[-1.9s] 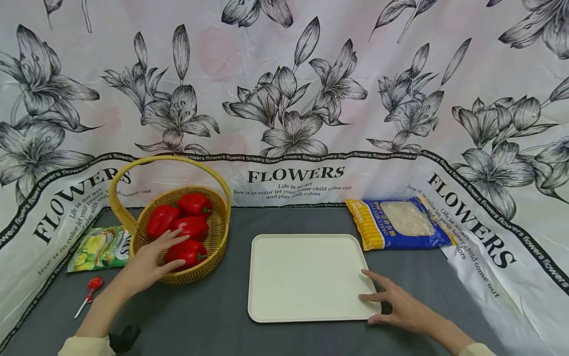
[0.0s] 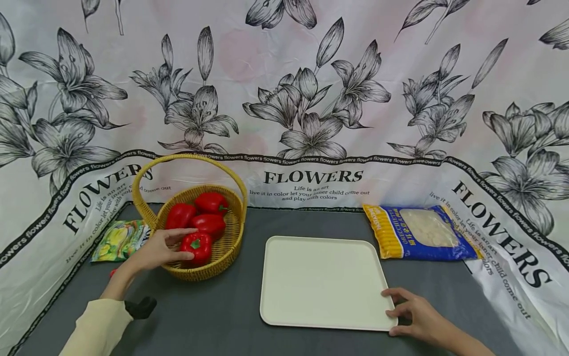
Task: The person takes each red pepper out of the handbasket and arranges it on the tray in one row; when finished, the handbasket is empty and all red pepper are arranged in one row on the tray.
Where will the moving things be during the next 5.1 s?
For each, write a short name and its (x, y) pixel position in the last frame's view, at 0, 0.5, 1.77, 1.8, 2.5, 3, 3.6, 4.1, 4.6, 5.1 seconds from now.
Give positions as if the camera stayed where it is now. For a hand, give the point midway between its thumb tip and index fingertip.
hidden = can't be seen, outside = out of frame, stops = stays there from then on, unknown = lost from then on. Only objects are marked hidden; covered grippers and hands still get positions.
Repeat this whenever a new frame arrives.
red bell pepper: (196, 248) (201, 240) (290, 238) (292, 238) (328, 239) (355, 240) (366, 240) stops
left hand: (201, 242) (204, 230) (293, 228) (295, 228) (332, 230) (360, 231) (372, 231) (371, 232) (356, 229) (304, 232)

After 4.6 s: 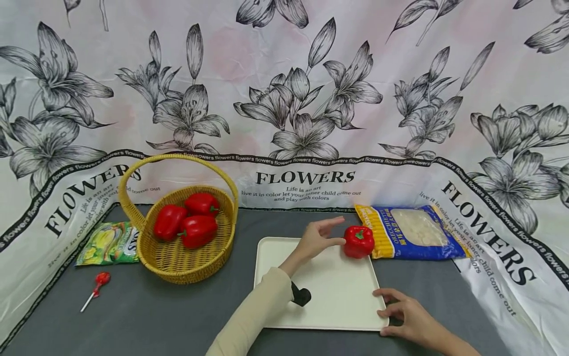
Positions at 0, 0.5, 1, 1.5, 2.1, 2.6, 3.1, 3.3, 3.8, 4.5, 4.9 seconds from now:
red bell pepper: (199, 230) (199, 230) (199, 230) (199, 230) (204, 229) (213, 225) (216, 223) (216, 225) (215, 229) (210, 228) (217, 225)
left hand: (348, 229) (296, 233) (224, 236) (189, 226) (196, 228) (209, 220) (220, 216) (222, 219) (223, 221) (217, 218) (224, 214)

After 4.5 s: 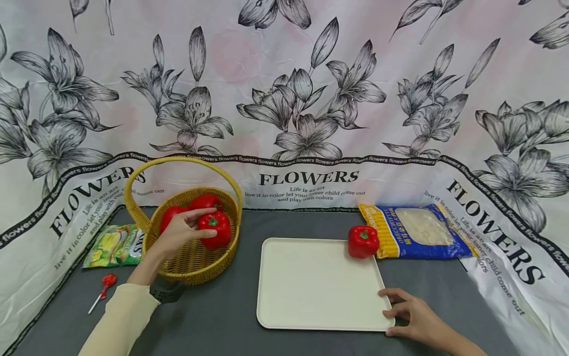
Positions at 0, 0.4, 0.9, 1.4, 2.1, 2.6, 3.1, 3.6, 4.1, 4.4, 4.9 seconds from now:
red bell pepper: (214, 229) (222, 227) (253, 232) (284, 243) (318, 241) (331, 239) stops
left hand: (221, 219) (228, 215) (261, 223) (292, 234) (325, 232) (340, 231) (343, 230) (342, 231) (332, 227) (308, 230) (223, 211)

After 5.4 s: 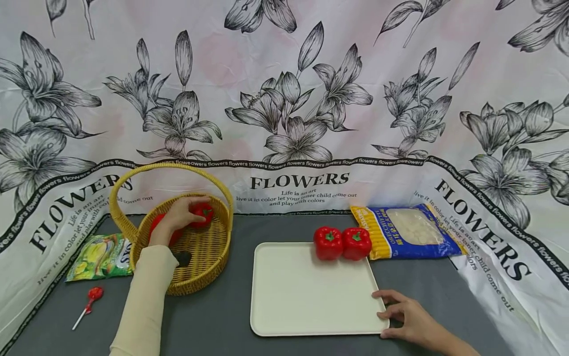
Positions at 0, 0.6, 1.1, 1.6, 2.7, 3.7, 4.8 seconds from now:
red bell pepper: (199, 215) (196, 213) (206, 220) (211, 224) (222, 231) (283, 241) (299, 242)
left hand: (214, 208) (204, 207) (214, 214) (217, 218) (226, 224) (288, 234) (304, 236)

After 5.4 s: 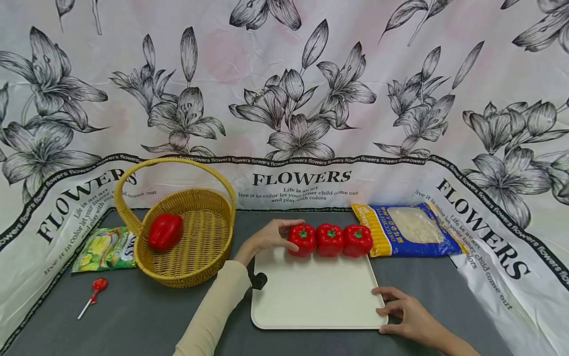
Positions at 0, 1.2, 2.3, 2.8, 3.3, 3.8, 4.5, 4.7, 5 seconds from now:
red bell pepper: (165, 231) (165, 231) (165, 231) (173, 234) (194, 247) (199, 247) (193, 252) (193, 249) (191, 243)
left hand: (306, 234) (303, 231) (184, 202) (176, 210) (198, 229) (205, 237) (201, 244) (200, 241) (195, 236)

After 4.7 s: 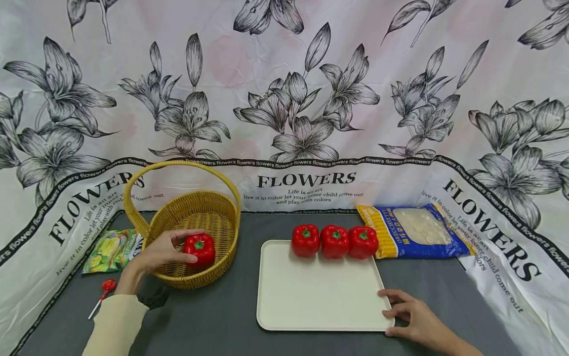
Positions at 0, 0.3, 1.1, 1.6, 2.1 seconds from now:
red bell pepper: (199, 250) (197, 244) (231, 240) (268, 243) (276, 242)
left hand: (206, 243) (201, 237) (237, 234) (274, 235) (284, 234)

